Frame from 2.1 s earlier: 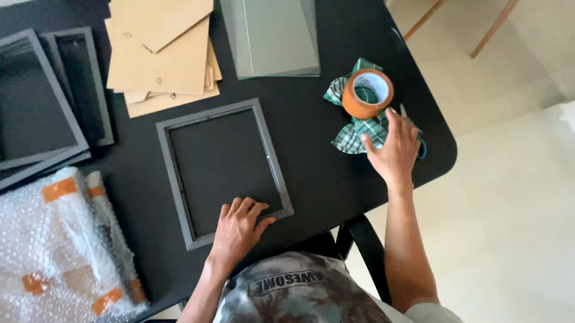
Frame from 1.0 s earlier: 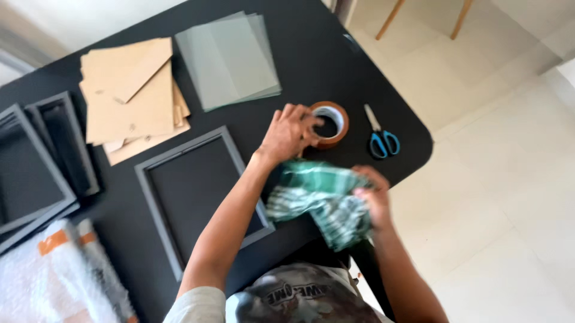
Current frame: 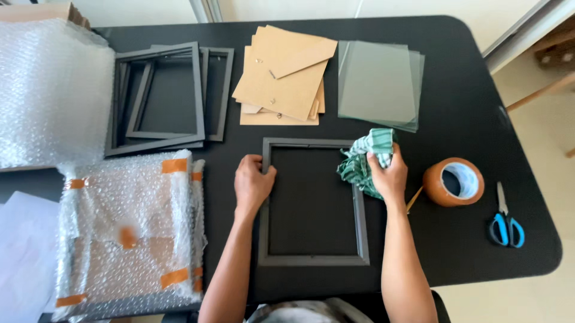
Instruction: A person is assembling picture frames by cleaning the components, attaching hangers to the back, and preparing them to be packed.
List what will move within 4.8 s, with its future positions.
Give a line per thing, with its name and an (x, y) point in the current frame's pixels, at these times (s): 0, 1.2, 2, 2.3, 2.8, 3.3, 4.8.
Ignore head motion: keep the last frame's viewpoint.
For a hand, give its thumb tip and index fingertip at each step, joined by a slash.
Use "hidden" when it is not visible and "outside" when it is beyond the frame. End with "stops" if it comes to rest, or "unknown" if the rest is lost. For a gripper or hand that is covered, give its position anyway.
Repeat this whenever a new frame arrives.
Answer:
dark gray picture frame: (313, 201) (328, 203) (320, 200) (319, 201) (315, 190) (314, 192) (314, 185)
green plaid cloth: (367, 161) (308, 161) (309, 158) (340, 156) (283, 221) (271, 197) (280, 202)
left hand: (270, 170)/(262, 162) (273, 169)/(269, 153) (260, 165)/(262, 152) (259, 165)/(261, 151) (241, 158)/(254, 144) (241, 159)/(254, 144) (243, 161)/(249, 144)
right hand: (370, 154)/(386, 144) (313, 158)/(311, 142) (315, 155)/(303, 130) (352, 153)/(354, 126) (278, 213)/(255, 202) (271, 194)/(251, 172) (277, 199)/(259, 179)

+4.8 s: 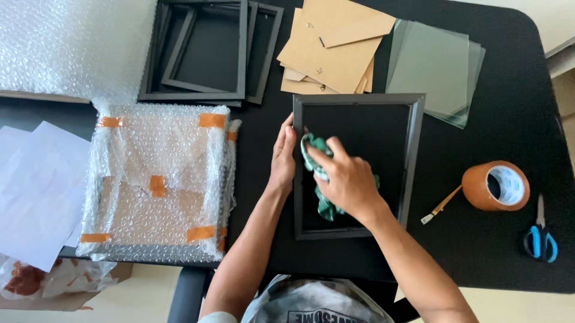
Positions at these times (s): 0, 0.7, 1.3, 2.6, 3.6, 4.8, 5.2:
green plaid cloth: (323, 178) (327, 195) (330, 226) (338, 224) (344, 261) (355, 255) (354, 256)
left hand: (288, 128)/(296, 112) (276, 126)/(307, 110) (295, 129)/(299, 111) (300, 132)/(302, 113) (299, 133)/(306, 122) (298, 130)/(306, 122) (293, 130)/(297, 115)
right hand: (320, 174)/(305, 150) (325, 193)/(303, 182) (323, 234)/(299, 228) (325, 225)/(309, 213) (335, 266)/(332, 235) (344, 245)/(344, 222) (342, 247)/(342, 223)

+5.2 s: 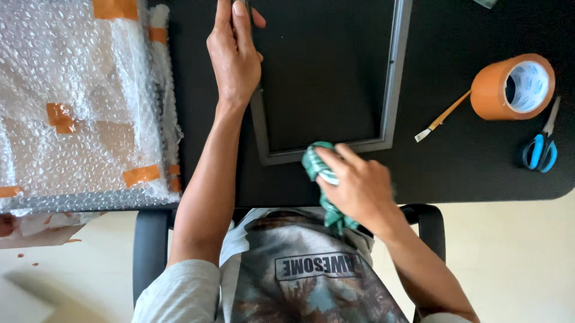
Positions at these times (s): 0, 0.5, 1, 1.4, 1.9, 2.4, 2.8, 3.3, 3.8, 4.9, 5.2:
dark gray picture frame: (327, 58) (328, 63) (327, 67) (323, 74) (327, 93) (319, 96) stops
green plaid cloth: (331, 184) (354, 180) (349, 183) (348, 187) (347, 185) (396, 190) (394, 180) (409, 172) (404, 173) (395, 107) (387, 51)
left hand: (239, 15)/outside (242, 12)/outside (248, 20)/outside (252, 22)/outside (269, 32)/(254, 12) (370, 163)/(377, 119) (368, 160)/(379, 116) (355, 185)/(349, 175) (354, 181)/(350, 174) (355, 184)/(351, 174) (356, 179)/(354, 171)
right hand: (318, 175)/(317, 147) (341, 170)/(345, 145) (338, 176)/(338, 152) (339, 184)/(338, 157) (336, 188)/(334, 161) (387, 175)/(389, 150) (381, 156)/(401, 130) (399, 175)/(377, 156) (386, 166)/(373, 149) (385, 85)/(389, 70) (375, 37)/(373, 12)

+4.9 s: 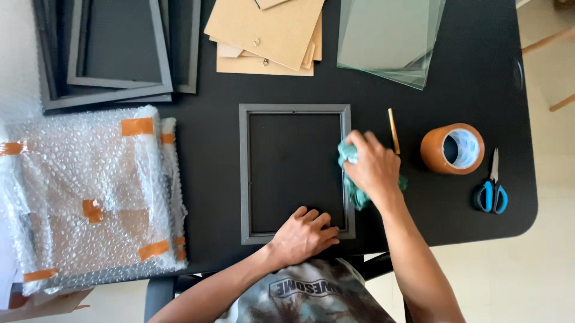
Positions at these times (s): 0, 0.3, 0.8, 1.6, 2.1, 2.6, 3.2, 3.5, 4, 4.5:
dark gray picture frame: (296, 173) (296, 173) (296, 173) (280, 187) (306, 186) (310, 192) stops
green plaid cloth: (359, 175) (348, 131) (363, 126) (430, 151) (423, 165) (310, 149) (327, 151) (273, 146) (273, 151) (276, 196)
left hand: (336, 240)/(332, 233) (336, 236)/(333, 230) (338, 242)/(329, 233) (140, 118)/(161, 124) (226, 138)/(237, 154) (245, 148)/(240, 142) (249, 149)/(250, 141) (246, 153)/(247, 144) (246, 169)/(241, 165) (271, 241)/(246, 210)
right hand: (350, 158)/(350, 147) (337, 122)/(333, 105) (362, 119)/(356, 98) (446, 137)/(475, 118) (436, 151)/(449, 126) (300, 142)/(299, 124) (318, 148)/(315, 131) (267, 148)/(254, 130) (258, 159)/(246, 142) (264, 201)/(239, 199)

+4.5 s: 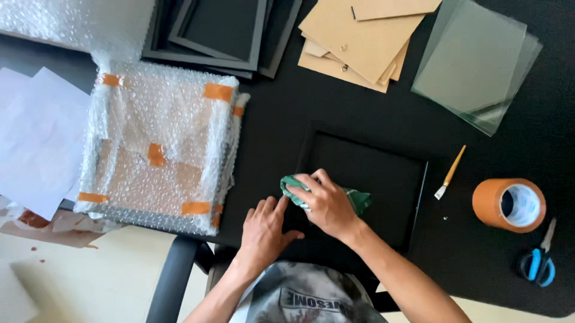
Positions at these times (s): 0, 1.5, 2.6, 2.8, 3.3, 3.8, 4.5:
green plaid cloth: (322, 193) (336, 223) (418, 274) (429, 275) (429, 253) (427, 217) (339, 156)
left hand: (300, 236)/(286, 199) (310, 172)/(304, 151) (307, 174)/(300, 151) (368, 242)/(374, 220) (361, 242)/(364, 226) (357, 246)/(365, 233) (358, 253)/(360, 240)
right hand: (308, 194)/(287, 185) (296, 236)/(301, 239) (414, 264)/(416, 247) (423, 265)/(426, 249) (415, 234)/(412, 216) (423, 204)/(418, 184) (317, 151)/(304, 140)

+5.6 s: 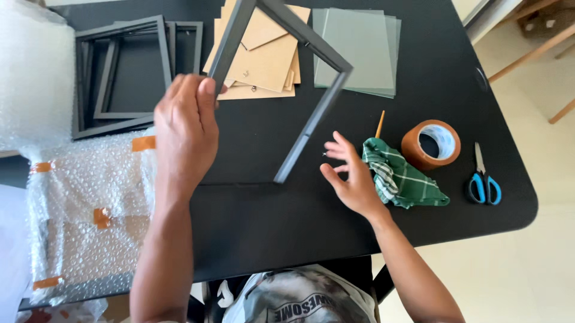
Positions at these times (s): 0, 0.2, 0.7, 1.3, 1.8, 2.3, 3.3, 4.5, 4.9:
dark gray picture frame: (262, 103) (270, 138) (285, 182) stops
small wooden-handled brush: (379, 127) (379, 127) (379, 127) (366, 99) (289, 136) (311, 122) (304, 131) stops
left hand: (210, 78)/(220, 94) (202, 117)/(223, 125) (235, 160)/(234, 164) (244, 170)/(229, 169) (267, 153)/(265, 146) (270, 136)/(268, 121) (267, 145)/(267, 128) (258, 145)/(270, 129) (258, 147)/(270, 130)
right hand: (322, 167)/(336, 133) (326, 164)/(339, 137) (340, 162)/(342, 154) (365, 98)/(375, 94) (299, 137)/(305, 133) (291, 127)/(290, 115) (292, 135)/(292, 137) (288, 133)/(292, 130) (287, 132)/(292, 130)

